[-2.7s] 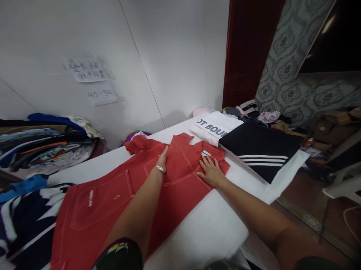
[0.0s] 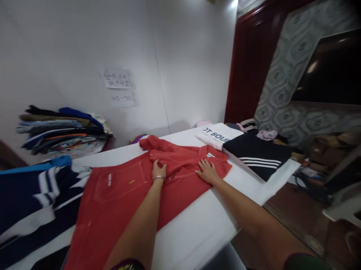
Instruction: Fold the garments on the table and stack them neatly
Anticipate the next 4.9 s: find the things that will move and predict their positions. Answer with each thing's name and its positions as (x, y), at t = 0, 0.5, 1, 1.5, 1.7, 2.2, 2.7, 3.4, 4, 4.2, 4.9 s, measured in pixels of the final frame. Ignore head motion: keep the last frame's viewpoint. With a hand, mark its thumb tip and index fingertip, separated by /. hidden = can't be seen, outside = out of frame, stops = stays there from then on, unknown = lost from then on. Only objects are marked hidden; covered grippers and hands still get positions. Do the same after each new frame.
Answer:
red collared shirt: (149, 184) (159, 188) (159, 185) (161, 184) (158, 186) (161, 184) (160, 188) (160, 189) (158, 186) (159, 186) (164, 184)
left hand: (166, 164)/(159, 159) (164, 163)/(158, 160) (164, 157)/(168, 153) (160, 138)/(159, 138) (159, 130)/(154, 130) (162, 210)/(156, 220) (149, 204)/(144, 206) (140, 189)/(130, 195) (124, 203)/(115, 207) (121, 211)/(110, 213) unknown

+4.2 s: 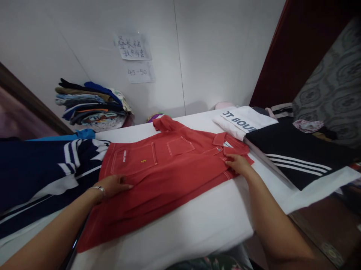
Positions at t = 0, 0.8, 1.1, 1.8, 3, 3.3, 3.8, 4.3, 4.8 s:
right hand: (225, 162)/(225, 156) (218, 161)/(214, 155) (220, 160)/(217, 157) (219, 158)/(218, 155) (224, 158)/(226, 150) (199, 166)/(199, 154) (198, 170)/(197, 158) stops

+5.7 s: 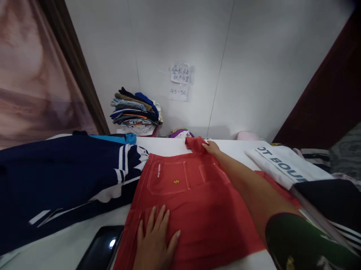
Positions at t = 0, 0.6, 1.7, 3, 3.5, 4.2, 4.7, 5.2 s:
red collared shirt: (206, 201) (202, 198) (203, 220) (218, 232) (220, 230) (209, 217) (210, 212) (210, 209)
left hand: (174, 233)/(169, 211) (175, 234)/(170, 212) (176, 230)/(170, 211) (175, 228)/(169, 210) (188, 224)/(183, 207) (210, 231)/(204, 217) (207, 219)/(201, 202) (201, 209)/(197, 199)
right hand: (203, 144)/(205, 145) (210, 155)/(208, 155) (251, 152)/(245, 142) (268, 182)/(260, 177) (252, 203)/(249, 209) (234, 175)/(226, 172) unknown

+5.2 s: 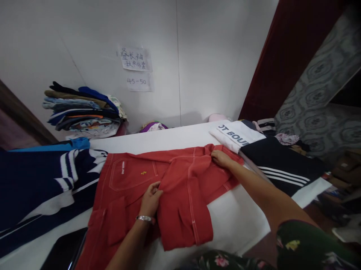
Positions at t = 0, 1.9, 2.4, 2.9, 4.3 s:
red collared shirt: (166, 187) (164, 188) (166, 189) (183, 186) (184, 187)
right hand: (214, 158)/(211, 159) (218, 145)/(217, 145) (216, 150)/(213, 151) (198, 207)/(197, 187) (264, 147)/(254, 141)

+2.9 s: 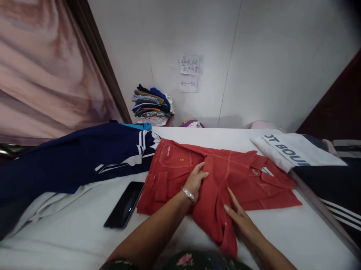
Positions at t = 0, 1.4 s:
left hand: (210, 174)/(206, 164) (173, 171)/(175, 172)
right hand: (227, 204)/(227, 188) (338, 170)/(321, 159)

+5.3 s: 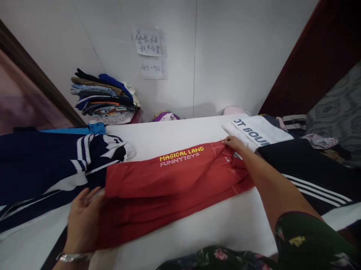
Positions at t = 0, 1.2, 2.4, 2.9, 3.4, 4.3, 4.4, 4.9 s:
red collared shirt: (178, 184) (177, 181) (187, 185) (175, 186) (169, 188) (171, 182) stops
left hand: (106, 191)/(94, 184) (149, 179)/(147, 170) (123, 178)/(114, 176) (128, 177)/(112, 173) (123, 177)/(113, 172) (144, 188)/(148, 180) stops
right hand: (222, 142)/(224, 143) (195, 147)/(195, 139) (176, 178)/(178, 167) (178, 174)/(178, 169) (173, 188)/(172, 174) (203, 150)/(209, 144) (204, 149)/(210, 144) (215, 145)/(219, 141)

